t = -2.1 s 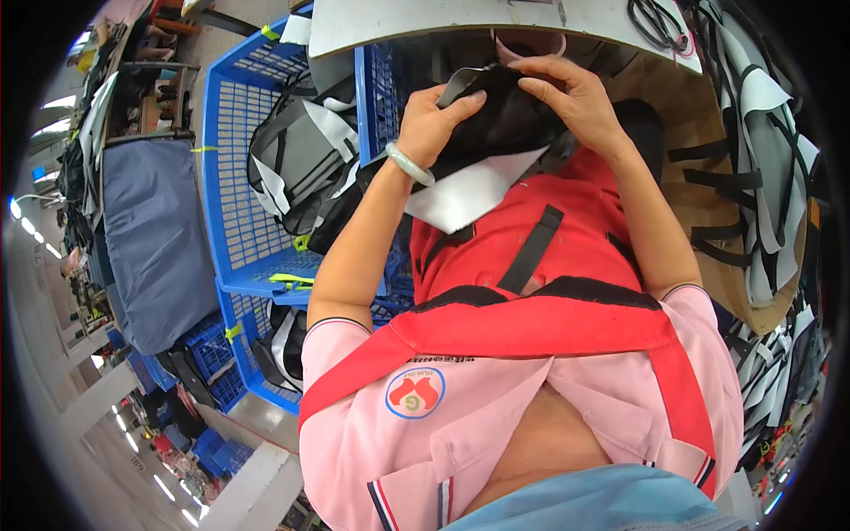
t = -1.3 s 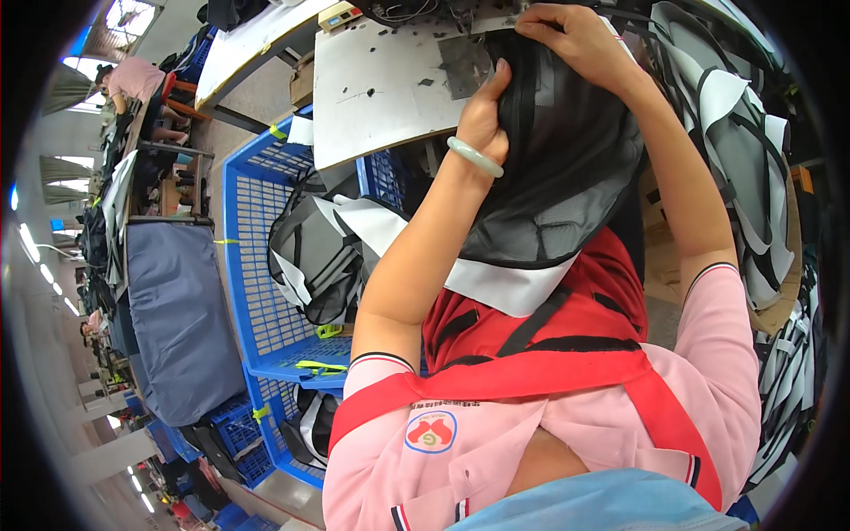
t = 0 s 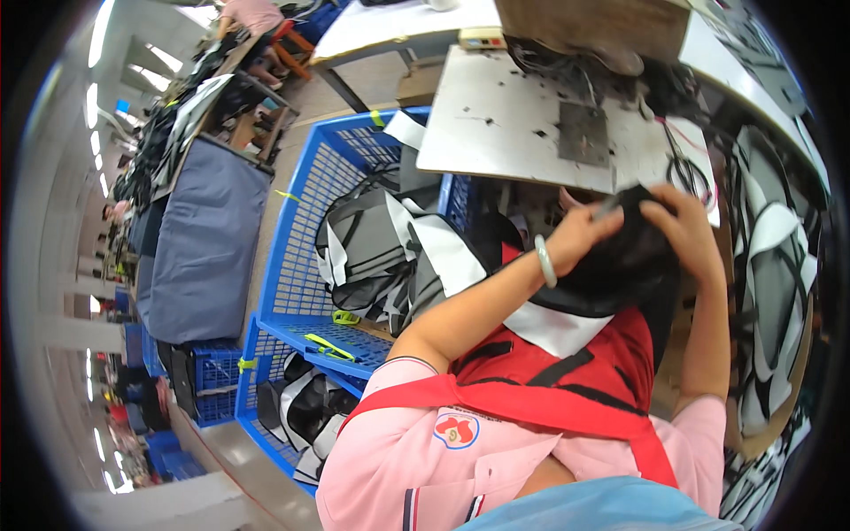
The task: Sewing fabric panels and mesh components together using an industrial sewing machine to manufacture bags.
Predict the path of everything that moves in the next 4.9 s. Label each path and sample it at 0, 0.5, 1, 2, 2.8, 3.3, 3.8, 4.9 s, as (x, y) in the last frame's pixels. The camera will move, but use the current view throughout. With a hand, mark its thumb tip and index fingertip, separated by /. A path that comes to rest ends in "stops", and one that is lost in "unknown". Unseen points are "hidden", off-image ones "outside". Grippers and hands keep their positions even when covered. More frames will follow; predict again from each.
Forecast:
black mesh panel with white trim: (604, 272) (583, 283) (541, 276) (651, 265) (647, 234) (640, 230) (652, 247) (628, 286)
black mesh panel with white trim: (442, 263) (428, 259) (426, 288) (577, 246) (543, 223) (542, 221) (534, 232) (527, 250)
left hand: (620, 216)/(626, 219) (471, 265)/(476, 259) (470, 310)/(471, 301) (615, 150)/(609, 142) (585, 122)/(579, 119) (578, 113)/(575, 108) (581, 99)/(587, 101) (451, 304)/(445, 302)
right hand: (648, 209)/(649, 198) (685, 247)/(684, 236) (598, 282)/(595, 265) (644, 166)/(643, 172) (613, 135)/(614, 143) (611, 127)/(613, 124) (654, 153)/(646, 138) (629, 227)/(623, 198)

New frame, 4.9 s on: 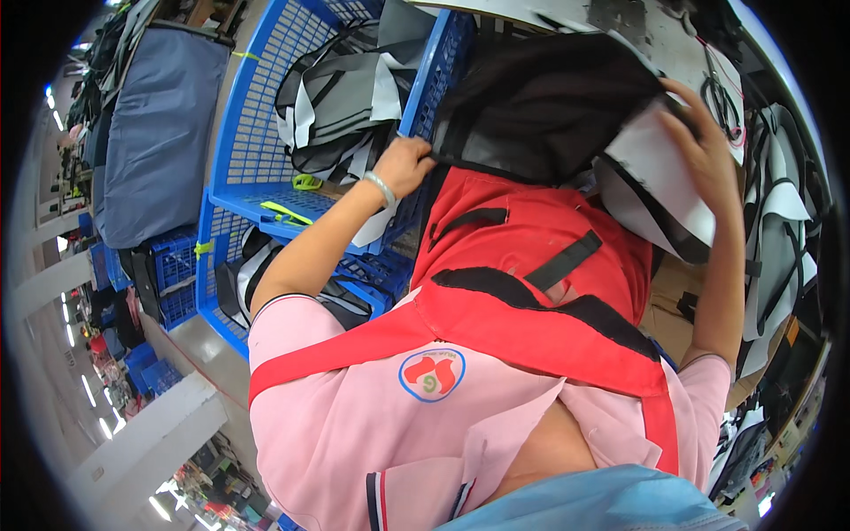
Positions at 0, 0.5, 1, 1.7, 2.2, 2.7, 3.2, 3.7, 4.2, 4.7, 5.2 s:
black mesh panel with white trim: (653, 179) (559, 130) (671, 232) (667, 192) (678, 170) (671, 146) (674, 142) (676, 128) (682, 157) (747, 286) (773, 278)
black mesh panel with white trim: (538, 106) (454, 105) (637, 157) (649, 121) (658, 85) (633, 73) (627, 73) (617, 69) (646, 73) hidden hidden
gray fabric panel with white trim and straps: hidden hidden (416, 192) (491, 96) (508, 58) (514, 51) (512, 43) (506, 44) (484, 16) (481, 126) (482, 122)
left hand: (431, 160)/(424, 158) (442, 204)/(420, 207) (604, 175)/(525, 194) (634, 64)/(635, 57) (642, 24)/(635, 23) (629, 4)/(622, 3) outside outside outside (549, 142)/(547, 138) (553, 147)/(549, 141)
right hand: (667, 116)/(663, 85) (501, 91)/(499, 39) (710, 299)/(732, 251) (695, 153)/(701, 139) (702, 92)/(706, 97) (683, 58)/(676, 49) (682, 48)/(673, 34) (680, 35)/(684, 26) (716, 78)/(712, 66) unknown

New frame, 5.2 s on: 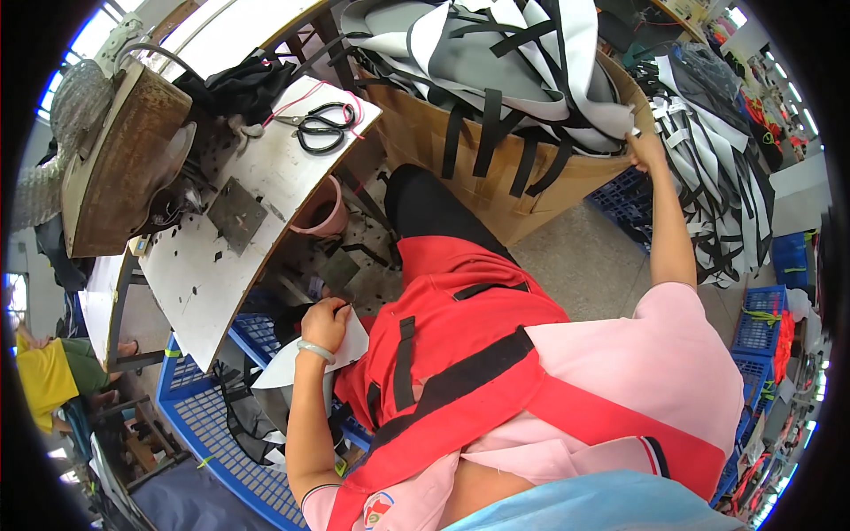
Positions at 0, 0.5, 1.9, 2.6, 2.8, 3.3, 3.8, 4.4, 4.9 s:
gray fabric panel with white trim and straps: (312, 361) (301, 373) (328, 391) (332, 359) (334, 357) (366, 188) (405, 289) (361, 239) (304, 233)
left hand: (347, 308)/(344, 306) (358, 309)/(351, 309) (373, 284)/(357, 264) (296, 391)/(291, 376) (301, 384)/(297, 375) (282, 404)/(300, 411) (364, 312)/(348, 318) (275, 298)/(276, 271) (234, 251)/(238, 241)
right hand: (623, 135)/(632, 146) (547, 14)/outside (306, 389)/(290, 391) (362, 284)/(343, 306) (361, 282)/(345, 303) (403, 44)/(385, 37) (363, 290)/(346, 252) (317, 255)/(307, 239) (252, 224)/(256, 210)

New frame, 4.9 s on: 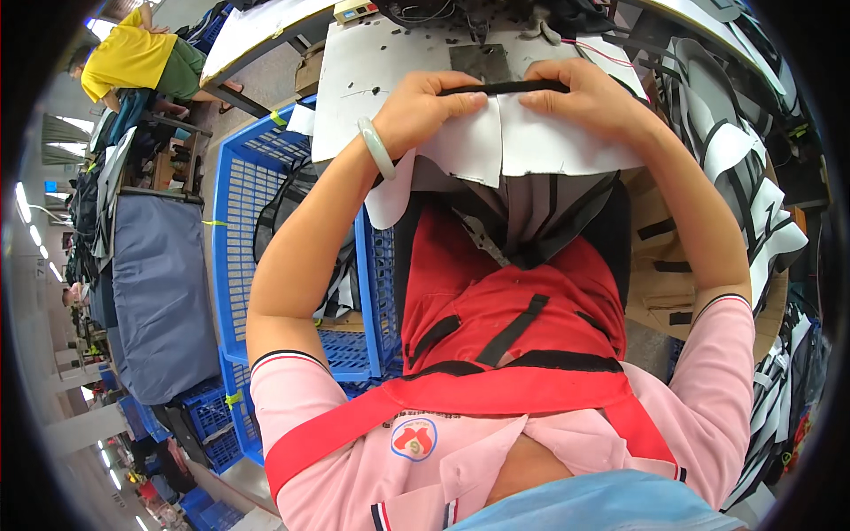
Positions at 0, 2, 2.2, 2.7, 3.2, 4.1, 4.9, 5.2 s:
gray fabric panel with white trim and straps: (558, 159) (571, 207) (552, 184) (553, 190) (573, 228) (540, 149) (536, 125) (544, 113)
black mesh panel with zipper: hidden (439, 307) (423, 280) (427, 267) (435, 250) (444, 225) (453, 221) (454, 210)
left hand: (484, 103)/(486, 97) (487, 244)/(490, 239) (398, 139)/(393, 130) (458, 100)/(458, 116) (446, 99)/(438, 81) (475, 79)/(470, 67) (466, 57)/(464, 46) (465, 49)/(465, 39)
right hand: (529, 104)/(532, 96) (498, 270)/(465, 275) (489, 284)/(457, 298) (465, 352)/(436, 362) (523, 199)/(506, 164) (500, 69)/(498, 69) (496, 48)/(493, 59) (498, 38)/(495, 45)

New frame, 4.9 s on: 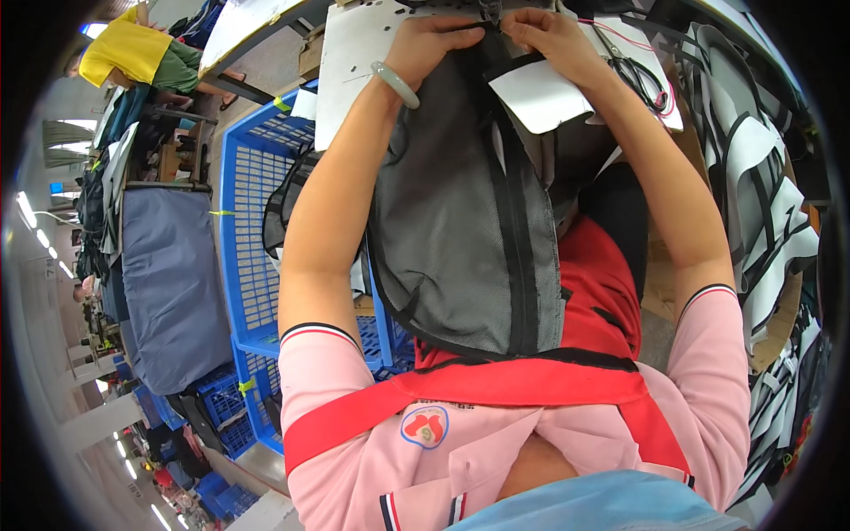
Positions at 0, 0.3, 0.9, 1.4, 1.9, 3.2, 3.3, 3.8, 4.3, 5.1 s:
gray fabric panel with white trim and straps: (551, 106) (559, 94) (582, 188) (741, 228) (737, 173) (737, 173) (737, 173) hidden hidden hidden
black mesh panel with zipper: (465, 212) (466, 202) (414, 251) (728, 387) (782, 359) (787, 229) (773, 236) (774, 263) stops
gray fabric panel with white trim and straps: hidden hidden hidden hidden hidden hidden hidden (337, 148) (337, 148) (337, 129)
left hand: (476, 37)/(474, 25) (475, 28)/(475, 17) (372, 139)/(375, 127) (700, 58)/(699, 11) unknown
right hand: (508, 27)/(506, 39) (510, 16)/(507, 24) (599, 185)/(609, 174) unknown

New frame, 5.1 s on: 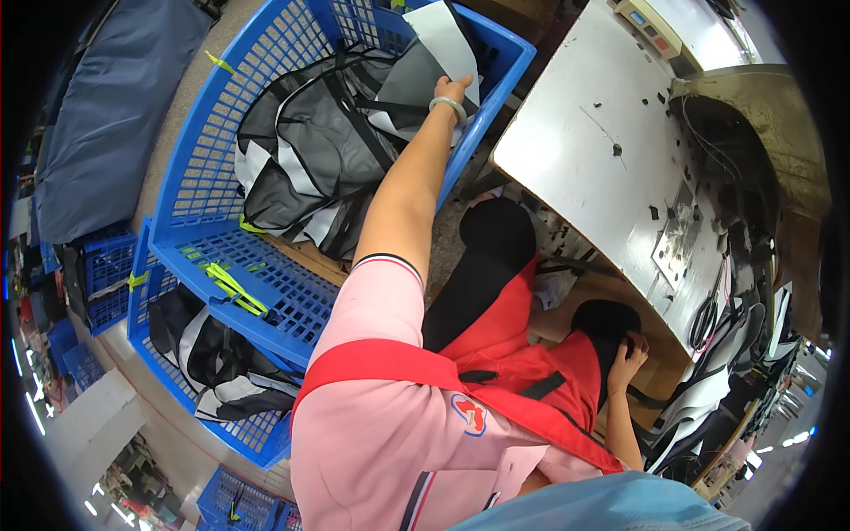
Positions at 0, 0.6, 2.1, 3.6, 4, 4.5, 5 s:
gray fabric panel with white trim and straps: (428, 69) (392, 129) (482, 386) stops
black mesh panel: hidden hidden (527, 235) (631, 340) (627, 294) (628, 285) (621, 284)
left hand: (468, 76)/(447, 75) (372, 87)/(393, 74) (483, 294)/(485, 284) (701, 309)/(704, 288) (713, 246)/(712, 224) (720, 249)/(720, 228) (716, 243)/(716, 225)
right hand: (626, 341)/(630, 334) (621, 330)/(625, 324) (569, 327)/(566, 311) (634, 346)/(625, 316) (675, 300)/(660, 269) (673, 284)/(660, 258) (664, 292)/(659, 260)

